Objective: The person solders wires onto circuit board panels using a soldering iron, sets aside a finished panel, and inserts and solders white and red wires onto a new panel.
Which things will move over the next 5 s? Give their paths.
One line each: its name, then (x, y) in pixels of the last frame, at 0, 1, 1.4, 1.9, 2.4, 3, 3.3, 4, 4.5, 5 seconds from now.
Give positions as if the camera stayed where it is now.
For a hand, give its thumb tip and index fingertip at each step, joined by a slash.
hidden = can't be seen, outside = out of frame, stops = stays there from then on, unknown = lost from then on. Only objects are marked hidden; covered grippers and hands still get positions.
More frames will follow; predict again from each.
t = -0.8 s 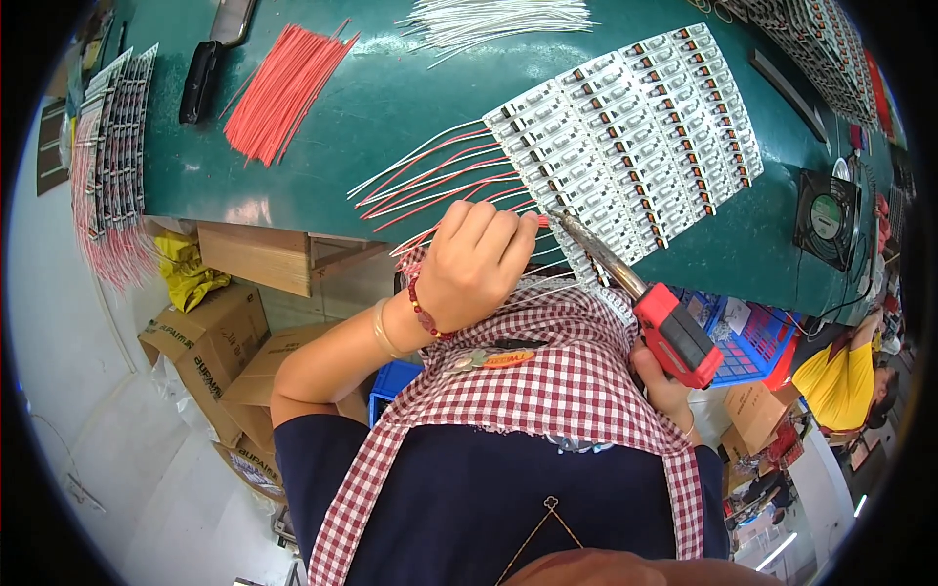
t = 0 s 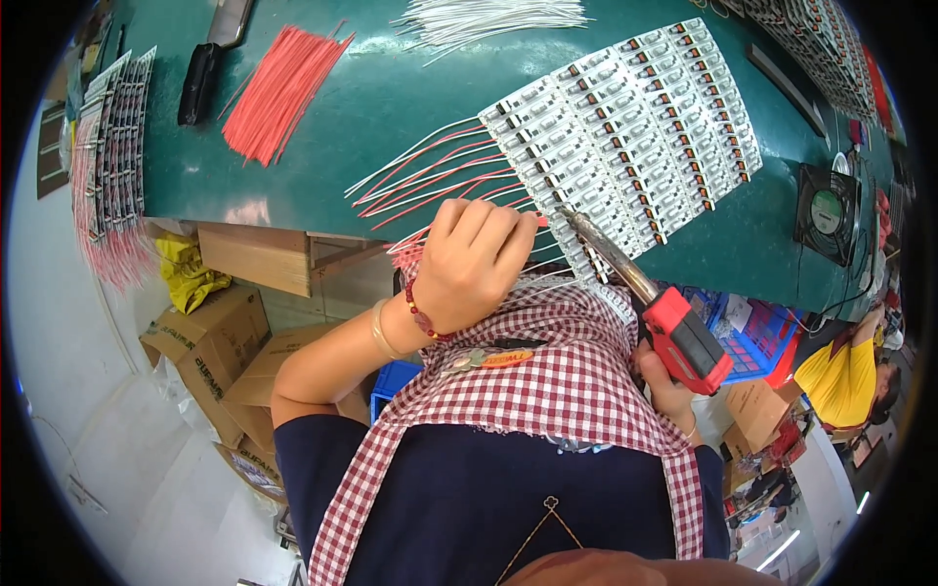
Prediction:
red and black soldering iron: (667, 322) (666, 328) (667, 332) (660, 332) (659, 333) (661, 335) (656, 330) (671, 337) (663, 338) (665, 343)
small bunch of red wires: (539, 221) (543, 230) (548, 243) (548, 241) (548, 240) (546, 240) (547, 238) (550, 244) stops
left hand: (514, 238)/(528, 216) (529, 246)/(529, 229) (522, 254)/(538, 237) (522, 257)/(539, 237) (522, 256)/(538, 238) (521, 254)/(537, 236) (529, 254)/(533, 238) (533, 257)/(538, 237) (532, 269)/(543, 249) (535, 264)/(545, 249)
right hand: (633, 359)/(638, 345) (631, 366)/(636, 349) (633, 369)/(639, 354) (629, 368)/(637, 354) (630, 370)/(637, 355) (630, 369)/(637, 356) (628, 363)/(636, 348) (636, 372)/(642, 356) stops

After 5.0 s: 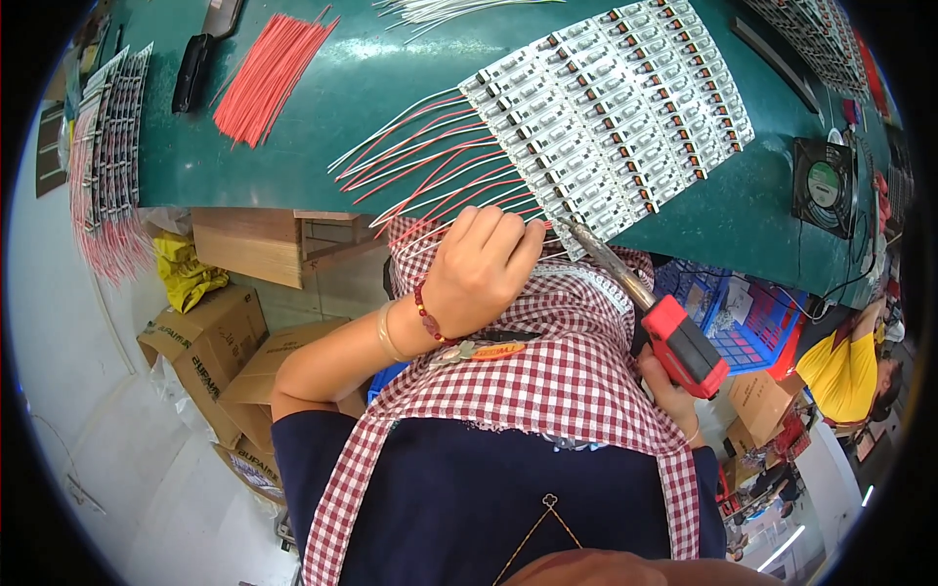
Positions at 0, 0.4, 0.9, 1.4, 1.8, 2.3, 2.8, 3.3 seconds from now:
small bunch of red wires: (547, 226) (546, 225) (547, 226) (547, 228) (554, 238) (551, 237) (554, 243) (553, 246)
left hand: (528, 242)/(537, 225) (528, 242)/(537, 224) (525, 240)/(535, 224) (522, 243)/(537, 227) (530, 253)/(543, 236) (530, 252)/(543, 236) (530, 255)/(546, 241) (529, 264)/(549, 245)

